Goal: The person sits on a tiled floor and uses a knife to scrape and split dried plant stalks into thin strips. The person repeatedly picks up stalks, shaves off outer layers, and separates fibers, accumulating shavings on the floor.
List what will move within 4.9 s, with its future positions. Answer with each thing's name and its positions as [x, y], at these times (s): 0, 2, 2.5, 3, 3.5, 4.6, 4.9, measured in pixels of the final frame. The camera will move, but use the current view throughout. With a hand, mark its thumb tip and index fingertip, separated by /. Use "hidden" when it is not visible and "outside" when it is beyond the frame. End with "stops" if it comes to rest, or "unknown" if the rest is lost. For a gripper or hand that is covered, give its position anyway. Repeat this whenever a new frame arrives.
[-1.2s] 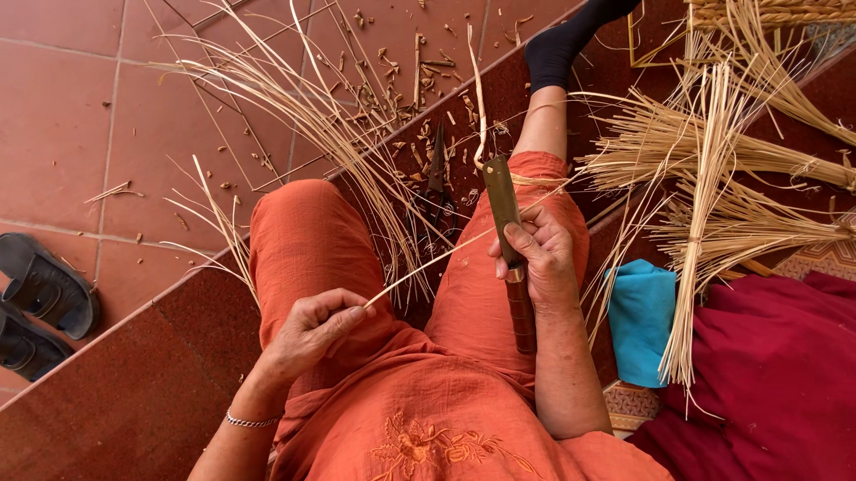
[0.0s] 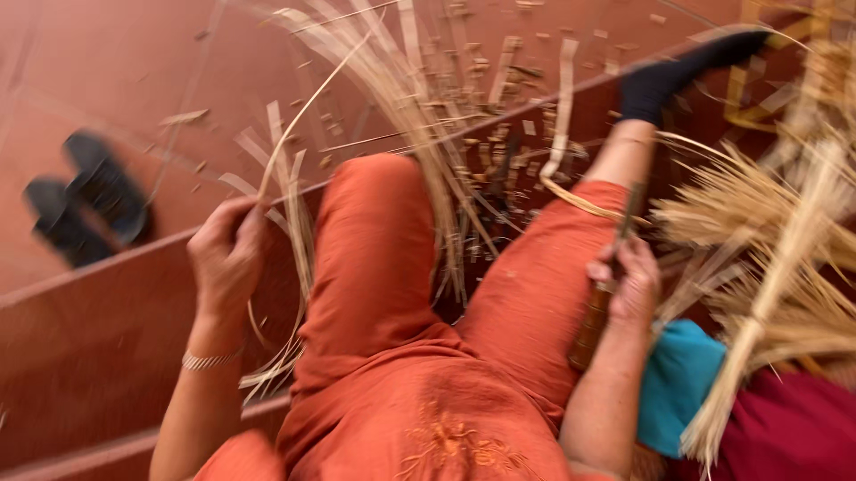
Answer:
wooden-handled knife: [611, 267] [580, 276] [561, 265] [552, 240] [557, 236] [557, 238] [560, 258]
long tan plant strip: hidden hidden hidden hidden hidden [391, 93] [524, 109]
right hand: [626, 233]/[621, 226] [597, 228]/[598, 225] [572, 220]/[576, 218] [560, 194]/[557, 188] [563, 186]/[559, 181] [561, 187]/[559, 181] [565, 216]/[551, 194]

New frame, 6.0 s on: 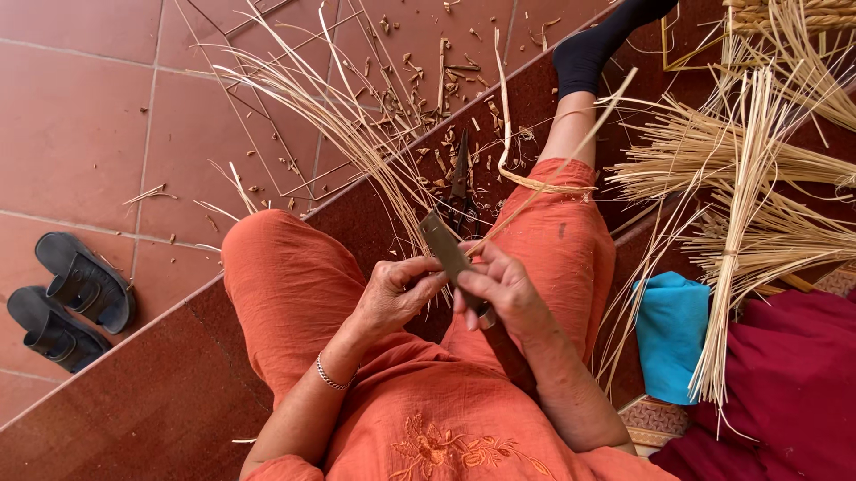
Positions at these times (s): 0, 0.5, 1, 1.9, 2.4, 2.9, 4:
wooden-handled knife: [479, 305] [480, 301] [485, 294] [511, 271] [457, 303] [507, 269] [571, 119]
long tan plant strip: [546, 186] [543, 192] [527, 205] [464, 248] [453, 249] [446, 255] [429, 220]
left hand: [441, 278]/[448, 270] [425, 293]/[434, 282] [410, 301]/[419, 293] [319, 331]/[330, 317] [394, 311]/[400, 299] [343, 321]/[350, 311] [320, 293]/[323, 288]
right hand: [468, 272]/[458, 251] [468, 271]/[460, 262] [474, 263]/[466, 260] [507, 236]/[503, 231] [445, 274]/[442, 270] [504, 234]/[499, 226] [516, 141]/[512, 136]

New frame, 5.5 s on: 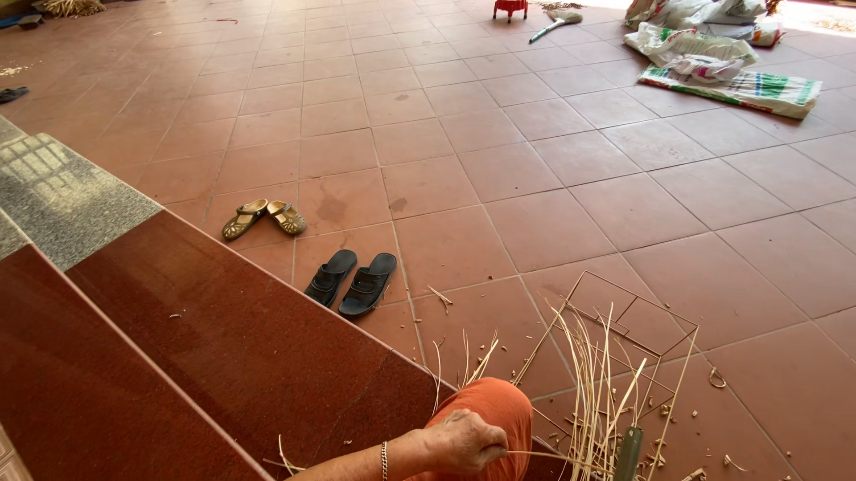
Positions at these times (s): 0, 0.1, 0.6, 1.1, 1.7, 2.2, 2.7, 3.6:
wooden-handled knife: [627, 461] [617, 462] [553, 450] outside outside outside outside outside
long tan plant strip: [555, 456] [552, 454] [558, 456] outside outside outside [540, 480] [493, 426]
left hand: [505, 452]/[503, 451] [507, 458]/[506, 455] [532, 457]/[536, 453] outside [399, 450]/[398, 464] [419, 388]/[436, 403] outside [481, 418]/[493, 435]
right hand: [579, 444]/[585, 426] [574, 444]/[580, 424] [531, 441]/[532, 419] outside outside outside outside outside

